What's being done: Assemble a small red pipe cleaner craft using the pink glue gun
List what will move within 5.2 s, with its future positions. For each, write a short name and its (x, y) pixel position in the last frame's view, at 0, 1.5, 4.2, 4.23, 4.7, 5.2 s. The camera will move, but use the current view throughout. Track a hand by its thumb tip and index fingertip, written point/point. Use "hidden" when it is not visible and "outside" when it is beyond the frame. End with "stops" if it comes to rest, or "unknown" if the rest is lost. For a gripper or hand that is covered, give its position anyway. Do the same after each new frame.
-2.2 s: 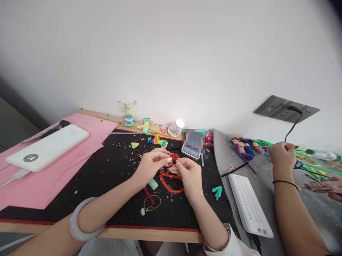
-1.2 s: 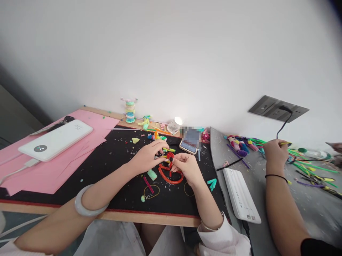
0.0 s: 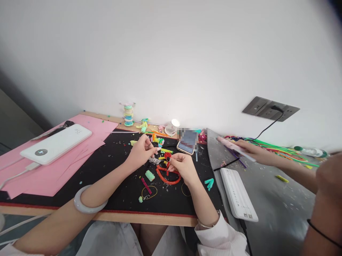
small red pipe cleaner craft: (167, 157) (161, 156) (163, 147) (163, 147) (160, 144) (160, 144)
pink glue gun: (228, 144) (228, 144) hidden hidden hidden (187, 151)
left hand: (160, 148)/(150, 146) (161, 157)/(164, 156) (163, 155)/(162, 149) (163, 155)/(162, 149) (162, 152)/(160, 146) (161, 152)/(159, 147)

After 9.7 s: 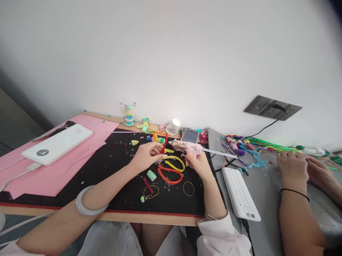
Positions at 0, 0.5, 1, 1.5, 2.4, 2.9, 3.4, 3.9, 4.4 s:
right hand: (185, 153)/(187, 159) (182, 156)/(182, 159) stops

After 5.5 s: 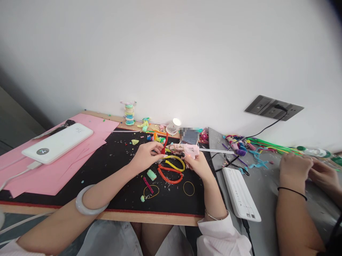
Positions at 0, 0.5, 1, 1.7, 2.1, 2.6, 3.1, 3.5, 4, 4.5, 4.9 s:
pink glue gun: (188, 150) (190, 149) (211, 140) (209, 150) (211, 153) stops
right hand: (183, 156)/(187, 161) (184, 155)/(189, 160) (207, 145)/(208, 142) (213, 158)/(218, 150) (188, 149)/(187, 145) (178, 154)/(177, 156) (176, 154)/(176, 160) (174, 155)/(173, 162) stops

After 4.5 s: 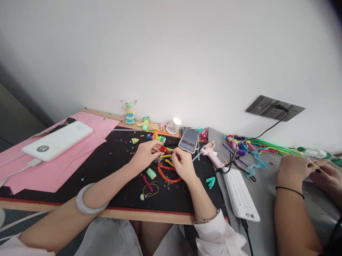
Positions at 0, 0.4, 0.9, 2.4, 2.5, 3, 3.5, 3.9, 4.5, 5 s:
right hand: (174, 154)/(175, 160) (173, 154)/(175, 160) (172, 155)/(174, 161) (171, 156)/(171, 162) (171, 156)/(171, 162) (170, 156)/(171, 162) (171, 156)/(170, 162) (170, 157)/(170, 163) (170, 156)/(171, 161) (173, 152)/(167, 150)

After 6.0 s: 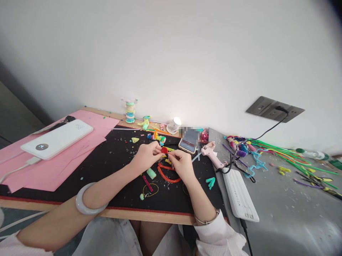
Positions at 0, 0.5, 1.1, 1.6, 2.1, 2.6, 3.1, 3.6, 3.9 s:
small red pipe cleaner craft: (164, 151) (168, 149) (170, 147) stops
left hand: (164, 154)/(161, 153) (167, 157)/(164, 154) (166, 154)/(167, 148) (164, 150)/(160, 150) (163, 148)/(157, 151) (162, 148)/(156, 145) (161, 145)/(155, 147) (157, 147)/(155, 147) (156, 147)/(155, 147)
right hand: (169, 155)/(166, 156) (172, 153)/(168, 153) (173, 151)/(171, 150) stops

